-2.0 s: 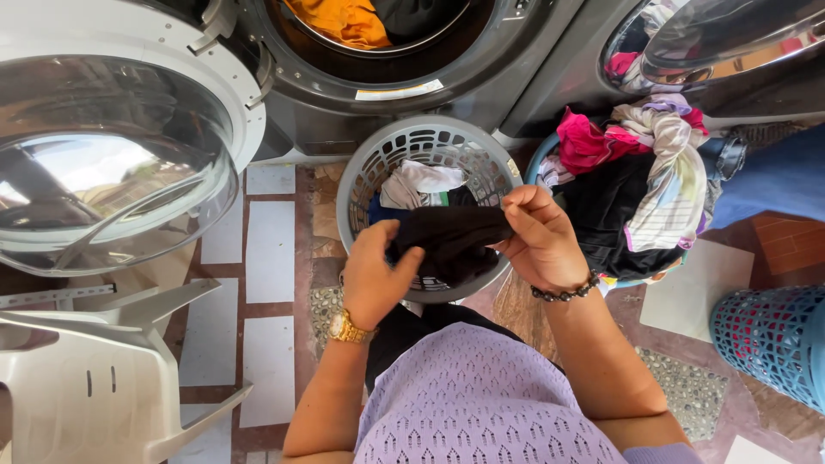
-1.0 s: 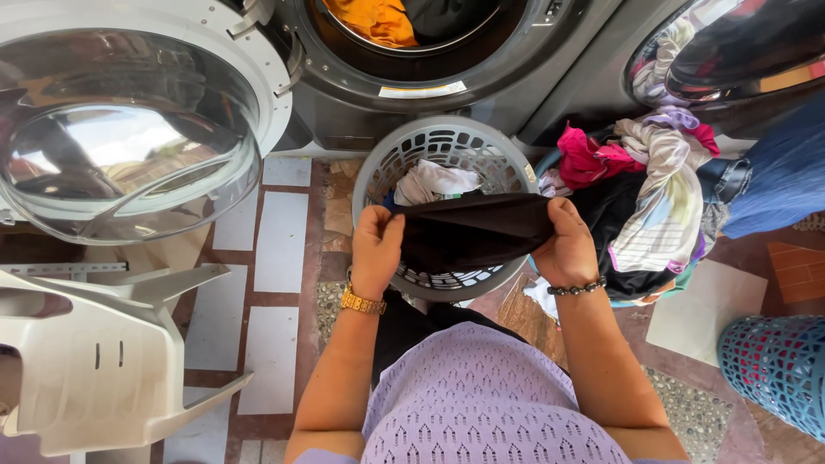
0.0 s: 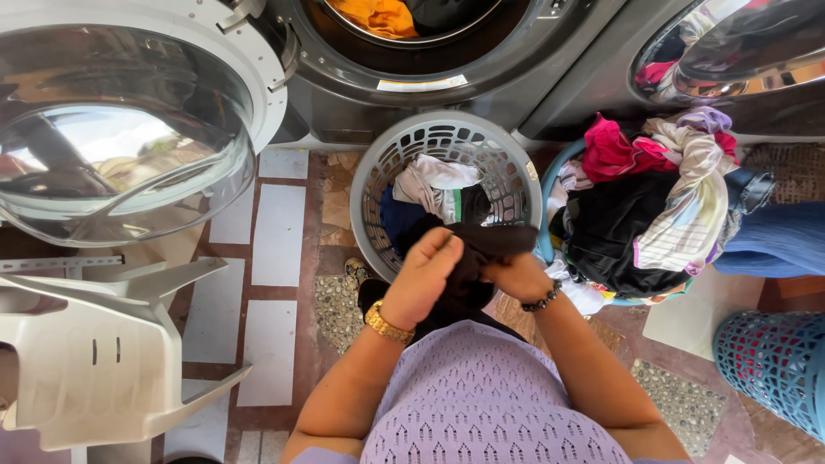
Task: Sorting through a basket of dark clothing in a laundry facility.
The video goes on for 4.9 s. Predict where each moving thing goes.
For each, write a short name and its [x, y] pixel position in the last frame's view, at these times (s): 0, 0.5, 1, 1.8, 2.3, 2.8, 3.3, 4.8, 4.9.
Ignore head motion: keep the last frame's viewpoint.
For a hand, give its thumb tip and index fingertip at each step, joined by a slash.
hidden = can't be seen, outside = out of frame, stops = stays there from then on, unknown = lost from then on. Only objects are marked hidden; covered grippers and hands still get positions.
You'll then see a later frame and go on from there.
black garment: [474, 258] [494, 236] [459, 249] [511, 263] [476, 216] [493, 199] [476, 245] [474, 253] [472, 253]
left hand: [456, 240]/[464, 245] [467, 252]/[455, 238] [456, 261]/[460, 254] [474, 284]/[473, 266] [410, 222]/[402, 200] [507, 239]/[513, 203] [436, 274]/[431, 256] [463, 285]/[447, 247] [444, 282]/[438, 242]
right hand: [486, 272]/[482, 267] [541, 225]/[542, 216] [473, 261]/[466, 245] [564, 278]/[562, 265] [573, 253]/[566, 240] [478, 241]/[481, 218] [491, 255]/[471, 249] [498, 250]/[489, 247] [494, 253]/[487, 253]

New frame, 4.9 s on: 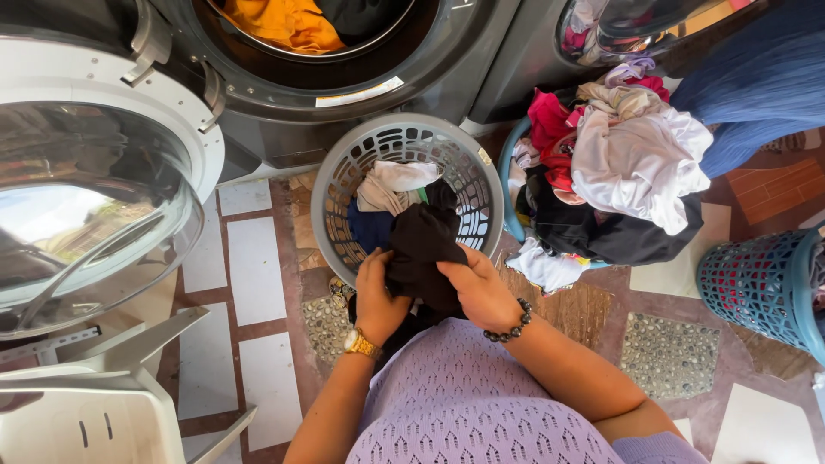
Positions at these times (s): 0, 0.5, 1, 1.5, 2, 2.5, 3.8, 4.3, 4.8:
black garment: [423, 258] [397, 251] [398, 254] [416, 249] [428, 255] [438, 246] [400, 223] [436, 252] [470, 247]
left hand: [407, 291]/[392, 254] [320, 251]/[302, 241] [321, 249]/[316, 238] [384, 262]/[384, 234] [417, 285]/[409, 248] [410, 290]/[416, 271] [360, 231]/[371, 227] [446, 295]/[430, 264] [477, 310]/[469, 297]
right hand: [438, 255]/[431, 257] [466, 231]/[462, 239] [464, 227]/[460, 230] [424, 303]/[442, 280] [461, 230]/[454, 254] [477, 232]/[465, 258] [410, 296]/[406, 259] [474, 231]/[465, 235] [537, 212]/[530, 220]

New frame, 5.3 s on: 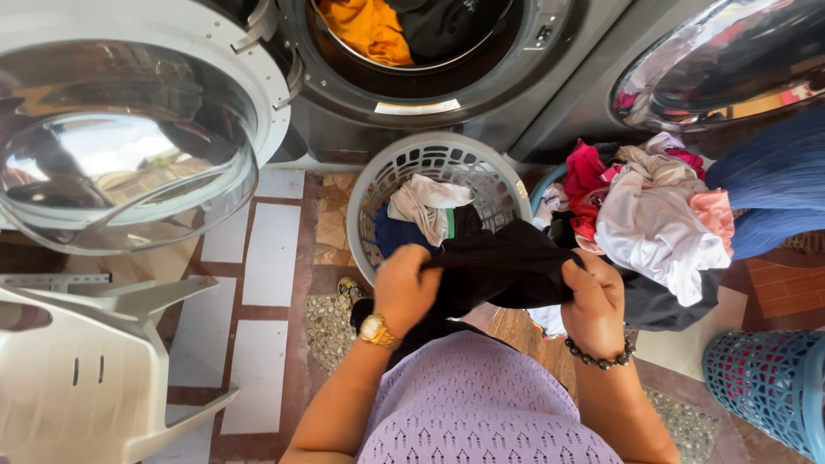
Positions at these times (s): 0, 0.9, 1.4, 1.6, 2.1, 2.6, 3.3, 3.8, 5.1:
black garment: [500, 267] [467, 250] [452, 258] [447, 288] [465, 223] [461, 226] [444, 222] [429, 246] [431, 263]
left hand: [439, 269]/[431, 264] [383, 216]/[395, 203] [443, 272]/[459, 262] [453, 271]/[467, 257] [447, 262]/[435, 265] [416, 249]/[398, 228] [397, 184]/[405, 188] [409, 224]/[413, 231] [420, 252]/[405, 251]
right hand: [569, 266]/[564, 278] [569, 233]/[554, 235] [482, 284]/[489, 228] [463, 290]/[451, 270] [491, 240]/[489, 240] [498, 245]/[494, 248] [502, 253]/[508, 235] [466, 249]/[456, 238] [461, 272]/[467, 251]

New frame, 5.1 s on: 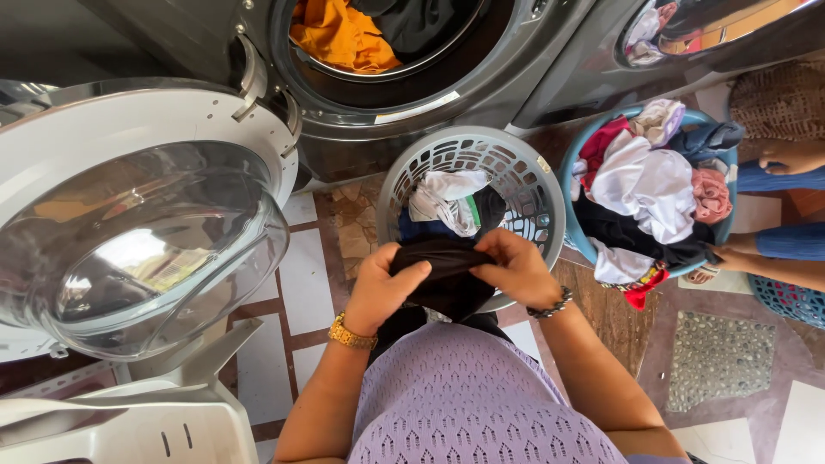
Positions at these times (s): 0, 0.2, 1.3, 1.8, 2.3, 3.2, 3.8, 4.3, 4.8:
black garment: [445, 273] [456, 268] [445, 262] [453, 252] [448, 252] [450, 278] [440, 267] [434, 254] [453, 236]
left hand: [430, 268]/[415, 270] [424, 254]/[410, 246] [420, 243]/[436, 249] [437, 267]/[419, 241] [383, 238]/[383, 223] [424, 283]/[434, 279] [412, 252]/[422, 253] [390, 239]/[397, 236] [384, 234]/[382, 239]
right hand: [477, 273]/[478, 251] [488, 257]/[498, 239] [452, 284]/[451, 276] [495, 249]/[499, 227] [523, 239]/[529, 231] [438, 296]/[437, 281] [457, 292]/[450, 276] [464, 273]/[466, 259] [516, 241]/[522, 233]

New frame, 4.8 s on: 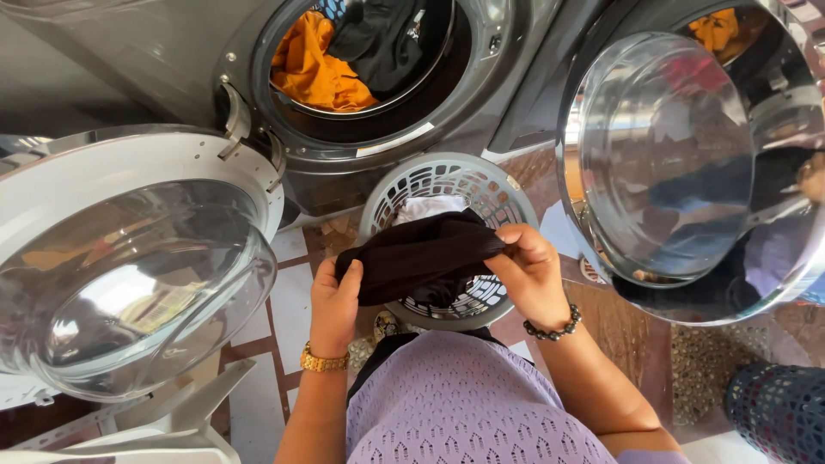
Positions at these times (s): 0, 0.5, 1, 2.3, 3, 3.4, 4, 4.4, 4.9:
black garment: [423, 256] [440, 266] [422, 258] [417, 281] [427, 267] [489, 263] [475, 246] [424, 267] [443, 244]
left hand: [356, 260]/[356, 266] [419, 285]/[427, 261] [422, 276]/[428, 266] [396, 278]/[400, 276] [428, 287]/[432, 303] [451, 299]/[432, 277] [407, 276]/[412, 254] [441, 312]/[430, 319] [396, 293]/[394, 248]
right hand: [483, 257]/[487, 248] [460, 273]/[466, 260] [434, 289]/[428, 264] [450, 293]/[450, 289] [467, 305]/[473, 274] [508, 306]/[496, 285] [522, 270]/[518, 256] [460, 275]/[466, 218] [481, 251]/[488, 246]

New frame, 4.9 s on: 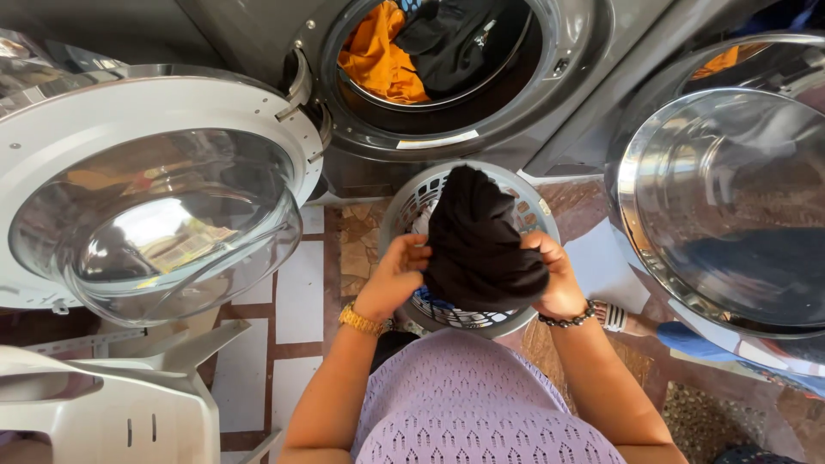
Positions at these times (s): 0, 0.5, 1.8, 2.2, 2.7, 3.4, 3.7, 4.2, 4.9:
black garment: [477, 245] [479, 272] [507, 228] [512, 235] [463, 262] [457, 298] [438, 275] [440, 278] [452, 277]
left hand: [421, 283]/[428, 239] [439, 254]/[431, 236] [399, 209]/[387, 203] [376, 209]/[377, 210] [464, 293]/[460, 295] [448, 336]/[442, 256] [437, 281]/[442, 258] [441, 269]/[433, 301] [391, 287]/[397, 278]
right hand: [514, 259]/[522, 256] [543, 265]/[540, 258] [627, 228]/[635, 212] [627, 242]/[632, 220] [492, 303]/[486, 245] [468, 304]/[466, 280] [490, 307]/[479, 274] [484, 318]/[475, 319] [489, 275]/[490, 269]

